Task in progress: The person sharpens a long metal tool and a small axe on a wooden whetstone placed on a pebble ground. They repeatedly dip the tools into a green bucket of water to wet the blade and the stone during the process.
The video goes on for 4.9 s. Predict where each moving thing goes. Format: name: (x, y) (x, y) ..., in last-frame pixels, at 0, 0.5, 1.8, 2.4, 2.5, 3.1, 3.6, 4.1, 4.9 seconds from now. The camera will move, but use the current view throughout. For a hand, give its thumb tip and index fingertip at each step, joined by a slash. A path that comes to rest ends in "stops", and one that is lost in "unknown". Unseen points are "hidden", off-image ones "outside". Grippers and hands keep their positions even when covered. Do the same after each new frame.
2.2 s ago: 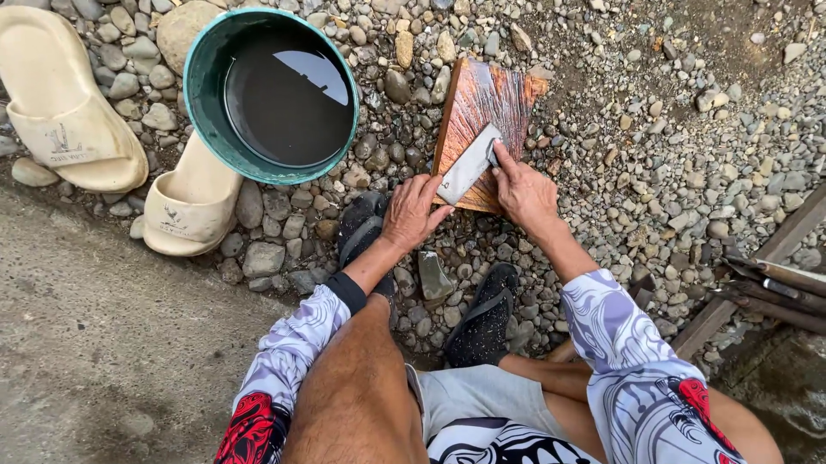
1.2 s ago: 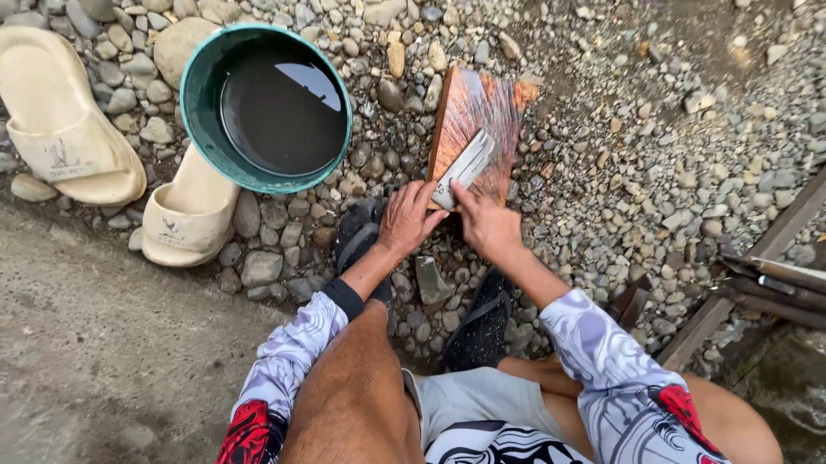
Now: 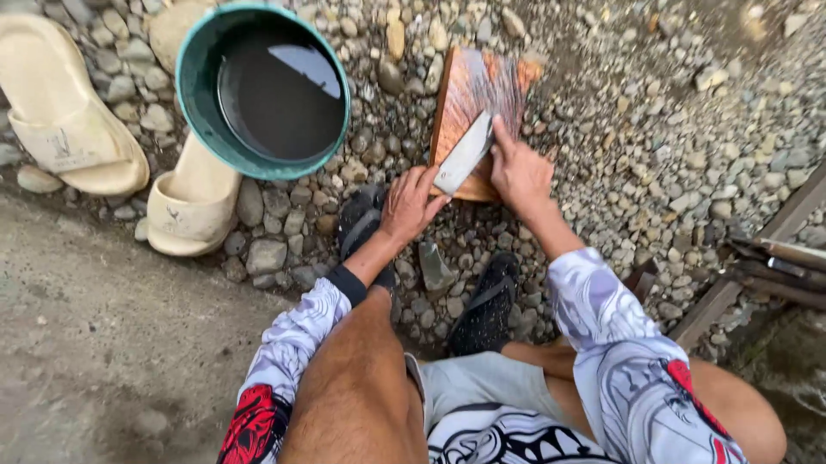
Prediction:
long chisel with wooden handle: (552, 245) (553, 246) (561, 247) (551, 268) (553, 242) (552, 270) (561, 250) (554, 250) (550, 268)
right hand: (490, 164)/(487, 135) (502, 143)/(499, 115) (488, 160)/(488, 129) (472, 191)/(462, 160) (485, 166)/(481, 136) (479, 181)/(469, 155) (491, 158)/(490, 126) (512, 144)/(503, 116) (521, 157)/(502, 134)

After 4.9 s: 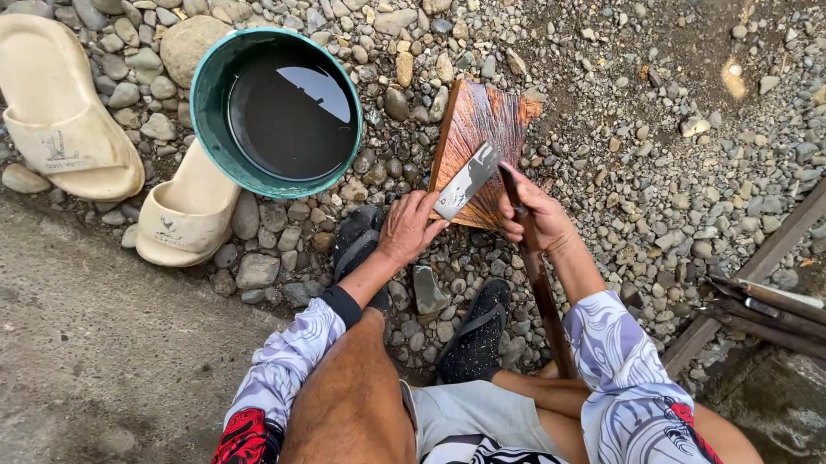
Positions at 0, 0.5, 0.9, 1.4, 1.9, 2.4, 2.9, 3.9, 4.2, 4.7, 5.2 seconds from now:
long chisel with wooden handle: (542, 294) (556, 274) (551, 287) (547, 277) (540, 294) (548, 269) (546, 269) (549, 280) (554, 276) (558, 283) (550, 280)
right hand: (519, 185)/(501, 162) (485, 187)/(486, 163) (479, 197)/(473, 178) (481, 189)/(477, 170) (471, 207)/(465, 184) (486, 183)/(484, 165) (511, 160)/(517, 130) (491, 181)/(499, 155) (484, 184)/(490, 161) (474, 199)/(470, 178) (475, 199)/(469, 172)

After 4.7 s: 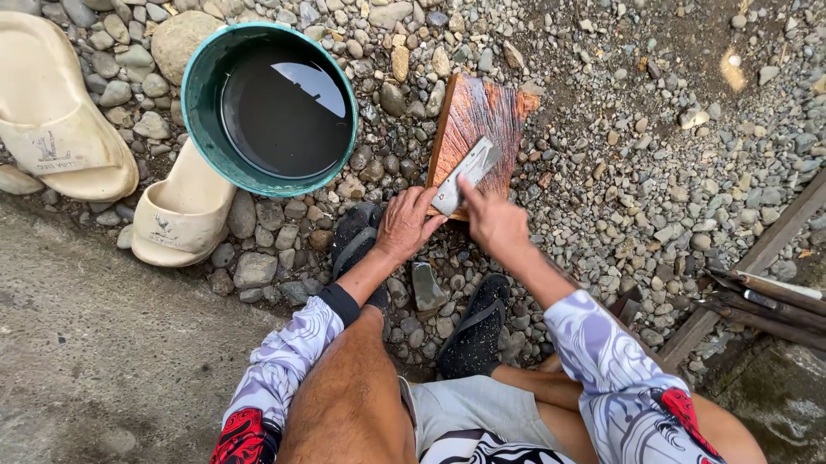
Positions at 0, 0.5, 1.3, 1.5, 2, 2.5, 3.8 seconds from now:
long chisel with wooden handle: (560, 278) (552, 275) (521, 282) (521, 287) (519, 290) (514, 288) (604, 278)
right hand: (475, 195)/(470, 173) (476, 194)/(470, 167) (512, 165)/(520, 160) (510, 171)/(516, 168) (502, 177)/(515, 155) (491, 182)/(504, 156) (485, 183)/(484, 170)

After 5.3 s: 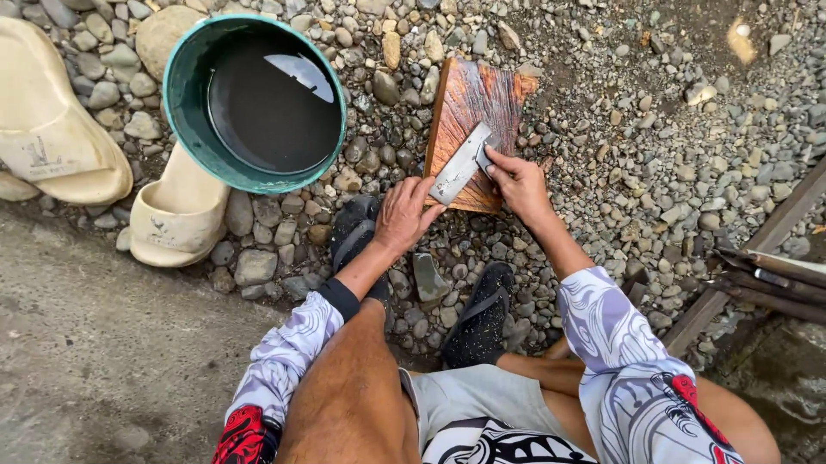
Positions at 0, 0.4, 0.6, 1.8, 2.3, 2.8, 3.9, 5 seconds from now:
long chisel with wooden handle: (568, 264) (561, 263) (558, 274) (541, 264) (596, 255) (599, 274) (506, 281) (573, 252)
left hand: (441, 208)/(431, 177) (441, 207)/(431, 176) (442, 206)/(432, 174) (443, 207)/(433, 175) (442, 207)/(432, 175) (442, 206)/(432, 175) (444, 184)/(448, 174) (440, 216)/(441, 191)
right hand: (491, 167)/(489, 144) (481, 172)/(483, 141) (472, 185)/(469, 158) (502, 155)/(514, 126) (489, 168)/(490, 152) (479, 182)/(473, 168) (462, 196)/(449, 198) (483, 168)/(479, 140)

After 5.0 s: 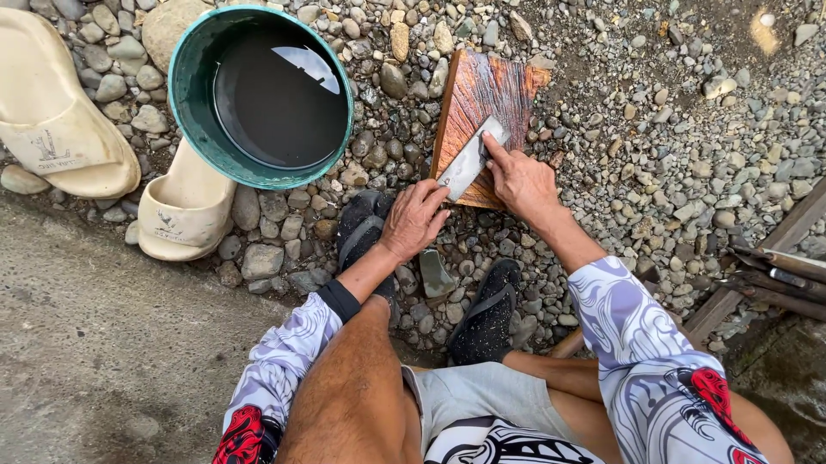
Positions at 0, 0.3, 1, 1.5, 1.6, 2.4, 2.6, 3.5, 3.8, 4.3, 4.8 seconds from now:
long chisel with wooden handle: (581, 251) (601, 265) (572, 275) (514, 274) (512, 284) (518, 286) (519, 287) (578, 250) (607, 246) (597, 252) (609, 248)
left hand: (446, 214)/(446, 188) (447, 213)/(446, 188) (449, 213)/(447, 189) (453, 187)/(445, 162) (462, 187)/(457, 166) (445, 170)/(453, 184) (447, 190)/(456, 181) (449, 203)/(452, 189) (450, 212)/(454, 194) (442, 241)/(447, 231) (449, 277)/(447, 272)
right hand: (490, 165)/(486, 136) (481, 178)/(469, 155) (483, 182)/(475, 157) (490, 179)/(468, 178) (483, 190)/(464, 202) (472, 203)/(447, 212) (475, 200)/(450, 209) (504, 162)/(500, 143) (499, 165)/(504, 143) (488, 175)/(479, 158) (588, 131)/(591, 110)

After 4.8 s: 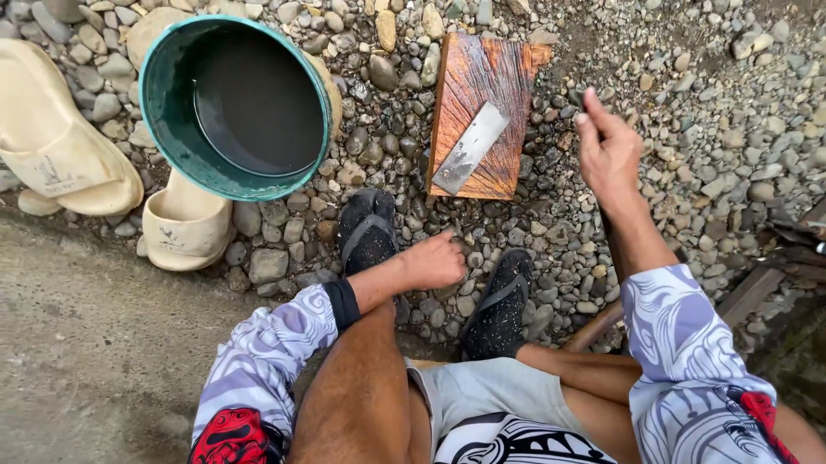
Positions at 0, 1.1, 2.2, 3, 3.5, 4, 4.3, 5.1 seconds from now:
long chisel with wooden handle: (612, 238) (635, 266) (648, 270) (643, 260) (648, 263) (643, 269) (641, 271) (643, 252)
small grey-green whetstone: hidden (453, 278) hidden (488, 149) (473, 154) stops
left hand: (450, 273)/(448, 268) (437, 272)/(447, 253) (274, 87)/(259, 91) (494, 187)/(469, 132) (483, 198)/(454, 140) stops
right hand: (584, 115)/(587, 91) (579, 141)/(586, 113) (526, 164)/(523, 141) (504, 168)/(500, 148) (490, 180)/(483, 164) (485, 178)/(479, 165) (484, 181)/(478, 166) (492, 174)/(491, 170)

